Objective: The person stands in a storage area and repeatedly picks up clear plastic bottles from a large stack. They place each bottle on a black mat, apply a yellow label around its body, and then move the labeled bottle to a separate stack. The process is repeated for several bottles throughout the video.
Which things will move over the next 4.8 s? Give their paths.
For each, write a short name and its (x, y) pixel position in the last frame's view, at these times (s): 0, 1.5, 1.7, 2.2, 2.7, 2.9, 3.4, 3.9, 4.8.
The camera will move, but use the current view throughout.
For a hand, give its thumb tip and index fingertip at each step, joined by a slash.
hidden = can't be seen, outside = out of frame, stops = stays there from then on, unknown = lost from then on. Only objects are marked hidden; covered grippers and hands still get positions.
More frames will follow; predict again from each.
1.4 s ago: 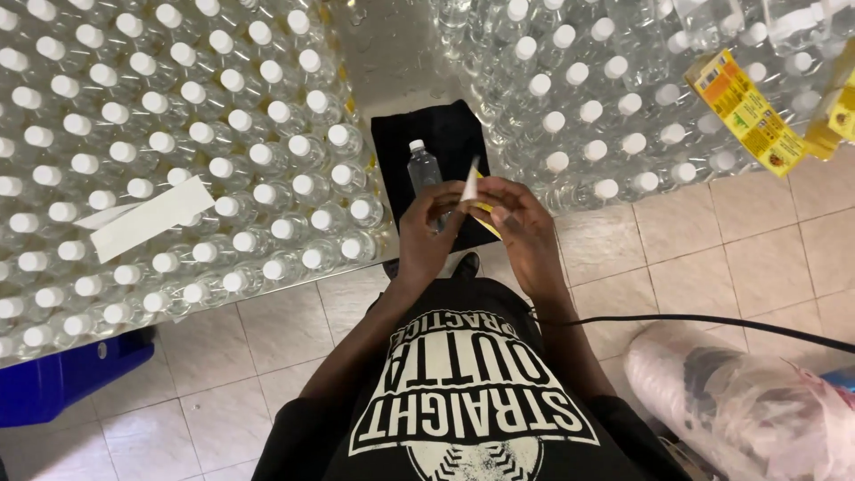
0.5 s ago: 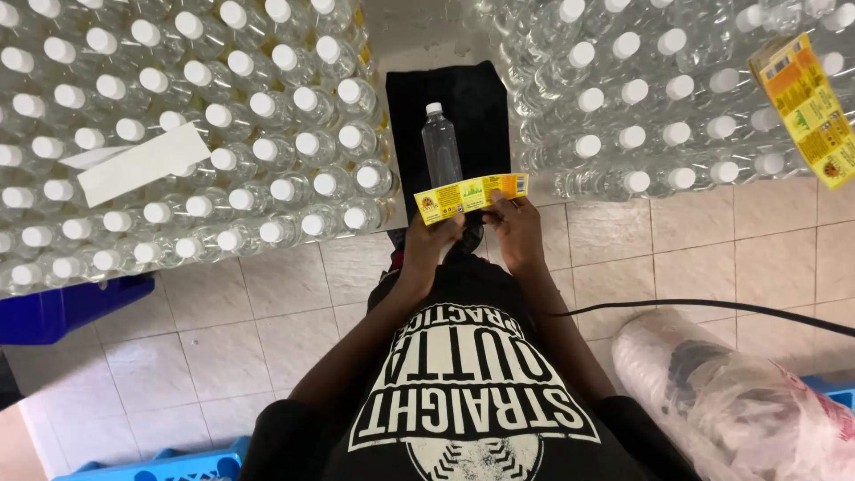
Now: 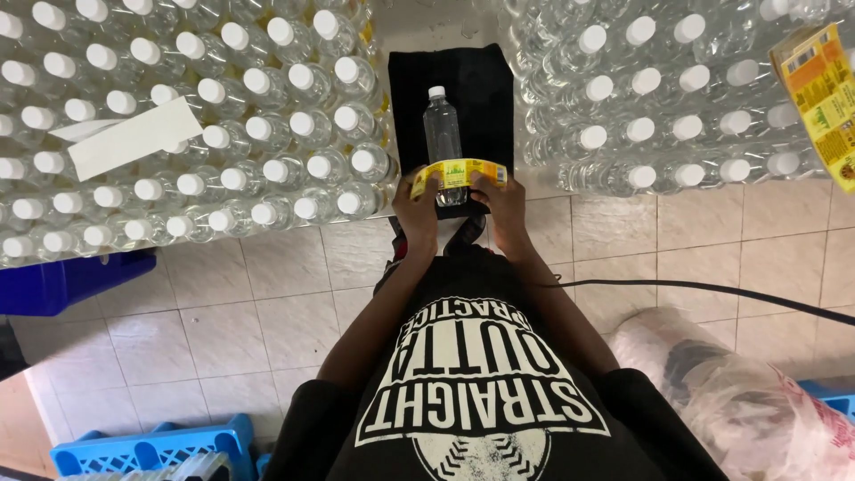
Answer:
clear plastic bottle with white cap: (444, 142) (444, 142) (444, 142) (478, 133) (429, 156) (427, 160) (460, 183) (546, 178) (544, 251)
yellow label: (457, 172) (449, 176) (449, 174) (479, 183) (488, 180) (483, 185) (491, 224) (486, 195) (486, 203)
left hand: (438, 173)/(429, 173) (437, 171)/(428, 168) (437, 168)/(427, 172) (432, 178)/(438, 166) (442, 130)/(403, 99) (457, 147)/(411, 113) (491, 182)/(461, 125) (562, 236)/(545, 142) (502, 208)/(493, 165)
right hand: (471, 173)/(479, 169) (463, 176)/(473, 167) (461, 174)/(471, 167) (496, 185)/(513, 149) (506, 194)/(566, 144) (469, 215)/(496, 171) (492, 229)/(487, 168) (502, 195)/(558, 161) (512, 274)/(533, 213)

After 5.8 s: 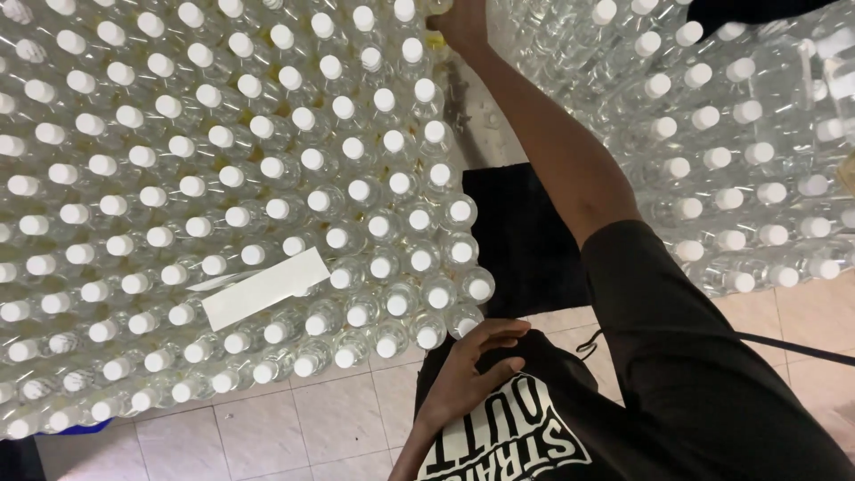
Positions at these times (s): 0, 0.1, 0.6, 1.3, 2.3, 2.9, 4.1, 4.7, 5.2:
clear plastic bottle with white cap: hidden hidden hidden (558, 216) (523, 256) (548, 268) stops
yellow label: hidden hidden hidden hidden hidden outside (689, 329) (659, 334) (707, 337)
white backing paper strip: hidden hidden hidden hidden hidden hidden (666, 316) (605, 279) (690, 320)
left hand: (523, 359)/(528, 327) (518, 353)/(523, 323) (532, 363)/(537, 337) (569, 397)/(577, 371) (559, 323)/(542, 289) (620, 329)/(612, 298) (672, 322)/(667, 308) (624, 277)/(613, 277) (690, 325)/(687, 296)
right hand: (421, 16)/outside (423, 14)/outside (567, 41)/outside (576, 209)/(612, 185) (846, 237)/outside outside (698, 330)/(698, 309) (671, 356)/(671, 338) (744, 330)/(733, 319)

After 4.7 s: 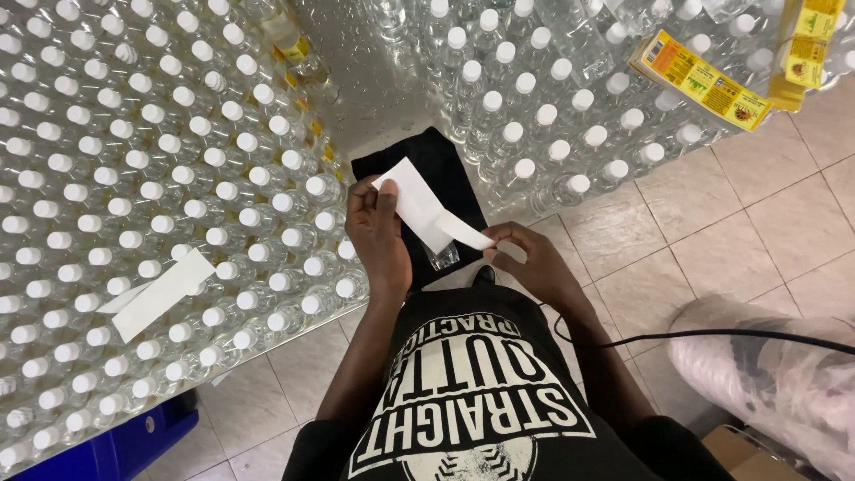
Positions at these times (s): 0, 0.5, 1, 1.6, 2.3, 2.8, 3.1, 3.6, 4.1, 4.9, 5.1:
yellow label: (461, 231) (485, 218) (478, 205) (433, 197) (390, 211) (388, 227) (437, 214) (437, 226) (439, 237) stops
white backing paper strip: (417, 200) (486, 213) (470, 214) (299, 224) (169, 292) stops
left hand: (393, 184)/(390, 188) (462, 210)/(449, 186) (477, 233)/(471, 199) (219, 240)/(227, 223) (319, 256)/(343, 235) (372, 228)/(375, 226) (417, 224)/(416, 222) (423, 233)/(417, 237) (429, 242)/(425, 250) stops
right hand: (494, 252)/(490, 237) (514, 204)/(511, 200) (483, 216)/(479, 204) (500, 202)/(495, 190) (430, 267)/(413, 271) (472, 238)/(454, 239) (471, 257)/(470, 226) (459, 218)/(462, 220) (457, 227)/(461, 226) stops

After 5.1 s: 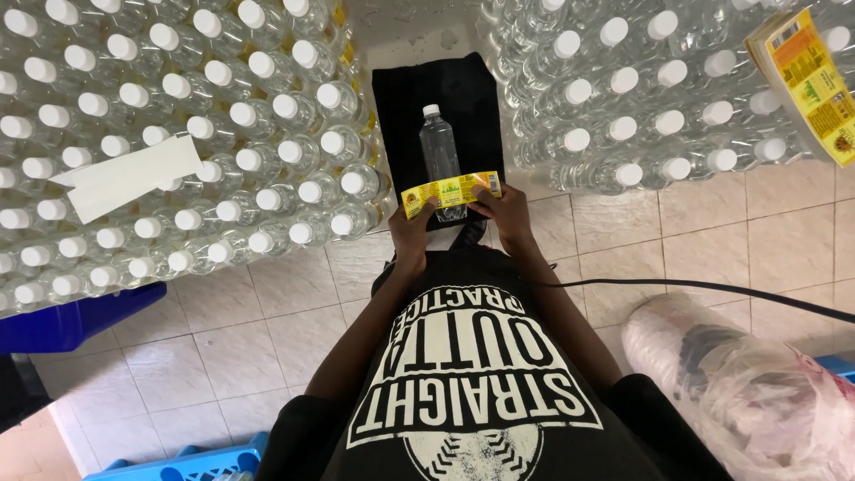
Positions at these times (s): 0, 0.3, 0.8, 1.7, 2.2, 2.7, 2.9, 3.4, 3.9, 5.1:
clear plastic bottle with white cap: (441, 159) (441, 159) (443, 160) (446, 162) (491, 193) (516, 206) (526, 171) (525, 189) (474, 201) outside
yellow label: (450, 191) (448, 191) (447, 185) (495, 193) (520, 231) (453, 234) (484, 206) (459, 173) (429, 171) outside
left hand: (441, 194)/(433, 201) (443, 195)/(433, 202) (447, 192)/(435, 195) (471, 150)/(440, 133) (542, 190)/(498, 159) (579, 232)/(542, 173) (548, 239)/(490, 180) (467, 196)/(442, 167) (436, 197)/(409, 142) (345, 201)/(352, 169)
right hand: (473, 186)/(479, 183) (464, 189)/(472, 183) (458, 195)/(472, 179) (495, 221)/(508, 180) (531, 226)/(533, 169) (517, 247)/(539, 183) (516, 208)/(551, 156) (482, 230)/(514, 175) (462, 230)/(463, 166) outside

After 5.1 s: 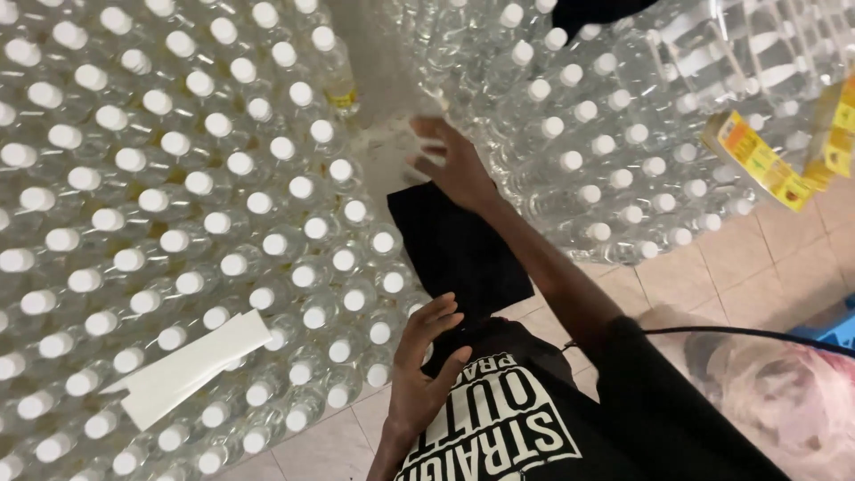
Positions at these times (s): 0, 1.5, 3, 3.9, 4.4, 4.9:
yellow label: hidden hidden (693, 273) (596, 332) (486, 373) (474, 422)
white backing paper strip: hidden hidden (671, 266) (583, 321) (479, 356) (467, 392)
left hand: (470, 348)/(465, 316) (487, 253)/(463, 259) (680, 285)/(647, 254) (587, 336)/(577, 322) (473, 372)/(460, 353) (477, 475)/(448, 455)
right hand: (410, 156)/(414, 120) (516, 283)/(505, 270) (720, 264)/(713, 248) (601, 317)/(590, 306) (567, 356)/(554, 345) (497, 364)/(490, 358)

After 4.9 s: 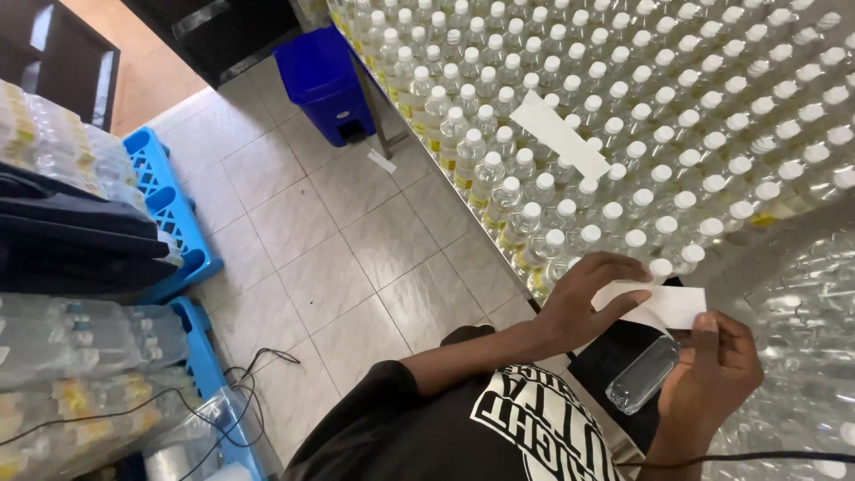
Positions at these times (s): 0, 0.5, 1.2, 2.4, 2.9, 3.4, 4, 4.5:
yellow label: (655, 305) (738, 378) (764, 386) (715, 384) (657, 405) (666, 395) (652, 390) (656, 390)
white backing paper strip: (655, 305) (683, 363) (576, 156) (563, 146) stops
left hand: (645, 300)/(650, 276) (702, 351)/(721, 351) (562, 113)/(569, 113) (702, 366)/(690, 361) (665, 400)/(684, 365) (662, 405)/(646, 401) (641, 382)/(632, 373) (647, 383)/(635, 377)
right hand: (706, 319)/(701, 316) (707, 360)/(707, 357) (822, 461)/(816, 451) (689, 420)/(672, 406) (674, 402)/(676, 399) (673, 407)/(670, 407) (662, 394)/(655, 401) (666, 394)/(657, 402)

